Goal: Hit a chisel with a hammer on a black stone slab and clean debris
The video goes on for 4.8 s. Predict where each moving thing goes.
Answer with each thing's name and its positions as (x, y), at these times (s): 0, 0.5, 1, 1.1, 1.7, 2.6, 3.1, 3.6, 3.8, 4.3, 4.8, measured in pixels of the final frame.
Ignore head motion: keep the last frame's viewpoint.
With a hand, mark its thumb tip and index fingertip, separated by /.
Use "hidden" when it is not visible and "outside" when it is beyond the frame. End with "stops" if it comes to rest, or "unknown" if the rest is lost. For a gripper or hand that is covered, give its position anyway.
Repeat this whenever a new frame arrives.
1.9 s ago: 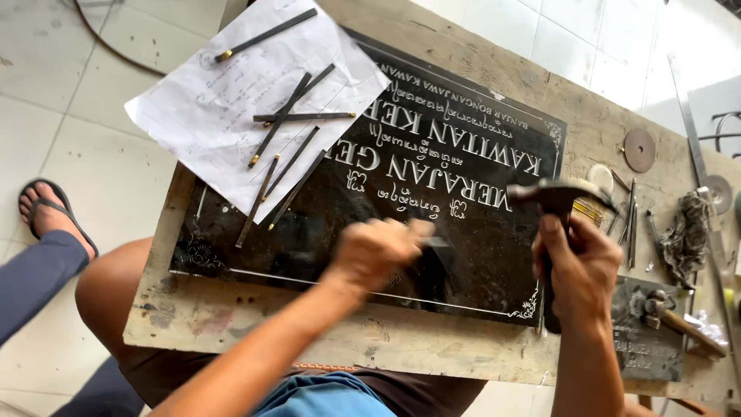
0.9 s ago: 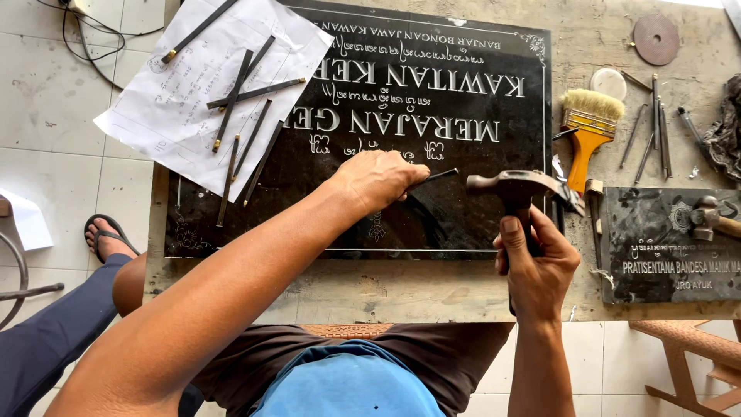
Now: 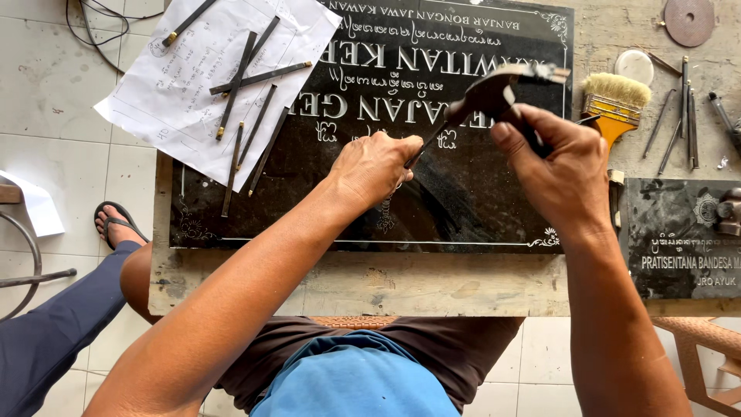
claw hammer with black handle: (515, 116) (494, 83) (492, 81) (495, 102) (532, 160) (542, 137) (502, 106) (465, 81) (453, 80) (490, 106) (485, 132)
thin metal chisel: (424, 147) (410, 136) (369, 144) (342, 169) (415, 153) (445, 159) (427, 151) (409, 142) (403, 144) (389, 214) (391, 151)
left hand: (410, 176)/(400, 160) (405, 170)/(391, 156) (385, 150)/(377, 155) (374, 164)/(362, 171) (409, 181)/(415, 153) (417, 180)/(423, 167) (415, 180)/(415, 164) (411, 172)/(394, 156) (409, 171)/(389, 158) (381, 222)/(404, 215) (395, 168)/(386, 153)
right hand: (497, 131)/(501, 116) (473, 94)/(478, 75) (476, 97)/(478, 75) (469, 122)/(481, 97) (506, 171)/(509, 159) (522, 141)/(525, 135) (483, 119)/(491, 103) (441, 95)/(447, 85) (426, 95)/(434, 76) (469, 123)/(473, 105) (457, 144)/(463, 114)

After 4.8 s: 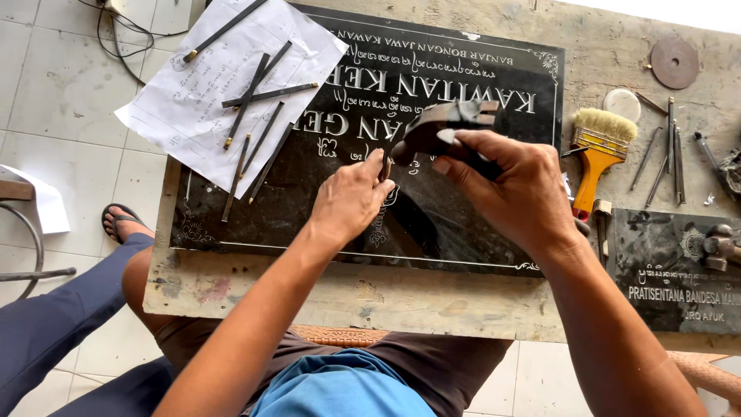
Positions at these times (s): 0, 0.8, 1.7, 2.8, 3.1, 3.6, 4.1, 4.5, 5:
claw hammer with black handle: (467, 154) (471, 109) (444, 167) (409, 202) (406, 192) (399, 182) (390, 150) (399, 106) (506, 225)
thin metal chisel: (384, 169) (398, 160) (341, 221) hidden hidden hidden (354, 186) (332, 159) (303, 169)
left hand: (388, 185)/(380, 171) (400, 185)/(385, 174) (365, 203)/(356, 212) (361, 233)/(363, 239) (361, 226)/(362, 232) (362, 213)/(359, 227) (378, 197)/(368, 189) (334, 179)/(353, 163) (304, 165)/(317, 159)
right hand: (440, 163)/(447, 136) (450, 118)/(454, 106) (417, 176)/(415, 163) (367, 221)/(361, 210) (353, 227)/(372, 204) (345, 191)/(366, 194) (324, 159)/(342, 142) (378, 113)/(380, 89) (492, 214)/(485, 212)

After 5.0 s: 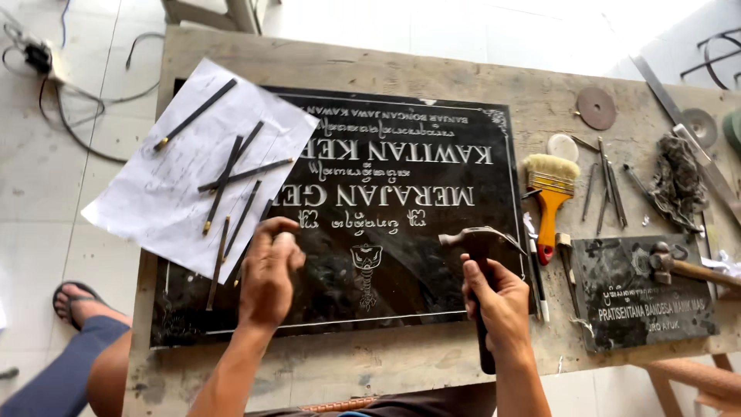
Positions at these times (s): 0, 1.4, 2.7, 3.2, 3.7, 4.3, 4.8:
claw hammer with black handle: (482, 272) (383, 254) (413, 180) (467, 260) (461, 264) (442, 243) (406, 229)
thin metal chisel: (284, 243) hidden (370, 221) (391, 303) (266, 249) (333, 258) (319, 255)
left hand: (284, 239)/(296, 231) (342, 269)/(348, 281) (380, 248)/(374, 240) (382, 324)/(394, 283) (292, 250)/(294, 243) (356, 251)/(347, 259) (342, 253)/(334, 254)
right hand: (467, 264)/(461, 261) (327, 278)/(334, 263) (388, 184)/(392, 171) (454, 242)/(450, 248) (447, 254)/(444, 268) (416, 250)/(414, 232) (364, 249)/(367, 232)

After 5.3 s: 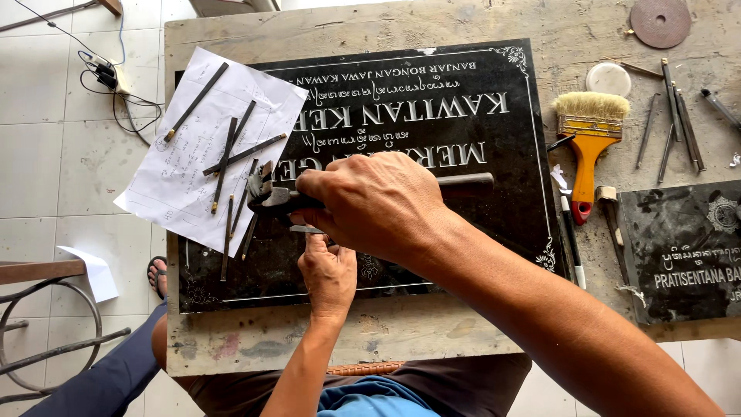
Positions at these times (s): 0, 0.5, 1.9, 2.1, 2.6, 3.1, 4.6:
claw hammer with black handle: (353, 192) (353, 192) (407, 144) (421, 147) (417, 186) (349, 210) (470, 227)
thin metal chisel: (310, 231) hidden (369, 190) (375, 190) (331, 209) (338, 218) (433, 333)
left hand: (343, 234)/(336, 232) (344, 232)/(339, 226) (377, 214)/(367, 209) (380, 217)/(369, 208) (355, 218)/(340, 210) (359, 225)/(349, 219) (413, 341)/(449, 313)
right hand: (302, 217)/(316, 203) (300, 219)/(317, 204) (370, 151)/(377, 139) (386, 152)/(394, 140) (388, 194)/(392, 167) (308, 220)/(327, 201) (457, 225)/(461, 246)

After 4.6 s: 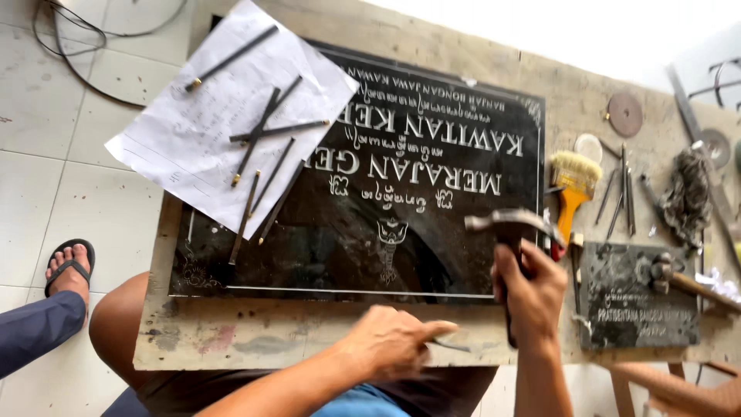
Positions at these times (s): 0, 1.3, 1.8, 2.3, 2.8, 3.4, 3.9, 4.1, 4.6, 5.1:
claw hammer with black handle: (511, 253) (522, 313) (528, 285) (532, 226) (504, 179) (511, 199) (495, 261) (505, 258) (535, 244) (518, 205)
thin metal chisel: (442, 343) (434, 255) (445, 244) (440, 222) (428, 201) (434, 249) (396, 214) (423, 214) (430, 217) (427, 210)
left hand: (426, 349)/(456, 326) (466, 265)/(447, 273) (467, 247)/(451, 260) (458, 215)/(449, 231) (439, 196)/(437, 209) (447, 242)/(457, 229) (401, 234)/(396, 214) (411, 233)/(414, 217) stops
right hand: (499, 249)/(497, 268) (515, 298)/(503, 315) (523, 276)/(516, 274) (518, 226)/(514, 218) (492, 181)/(493, 182) (506, 187)/(498, 193) (489, 244)/(481, 248) (491, 255)/(491, 248) (518, 236)/(517, 233) (496, 204)/(500, 199)

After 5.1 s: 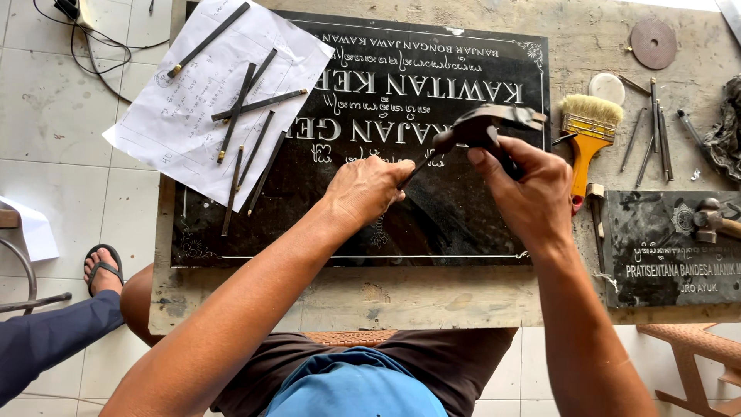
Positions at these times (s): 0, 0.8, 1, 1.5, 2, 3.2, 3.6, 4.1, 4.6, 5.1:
claw hammer with black handle: (498, 151) (474, 115) (481, 123) (517, 177) (514, 184) (448, 103) (499, 170) (479, 210) (439, 210) (419, 211)
thin metal chisel: (413, 171) (393, 159) (399, 175) (428, 183) (426, 183) (391, 163) (400, 249) (344, 222) (338, 233) hidden
left hand: (403, 197)/(400, 185) (394, 186)/(387, 182) (399, 193)/(391, 186) (398, 199)/(401, 192) (397, 200)/(399, 192) (394, 190)/(380, 180) (386, 264)/(407, 229) (364, 214)/(359, 216) (363, 217)/(358, 220) (359, 228)/(369, 231)
right hand: (473, 152)/(480, 147) (448, 118)/(455, 124) (460, 123)/(463, 123) (500, 176)/(500, 172) (491, 180)/(498, 166) (420, 108)/(437, 121) (485, 161)/(483, 169) (463, 199)/(461, 214) (397, 229)/(402, 213) (360, 251)/(367, 219)

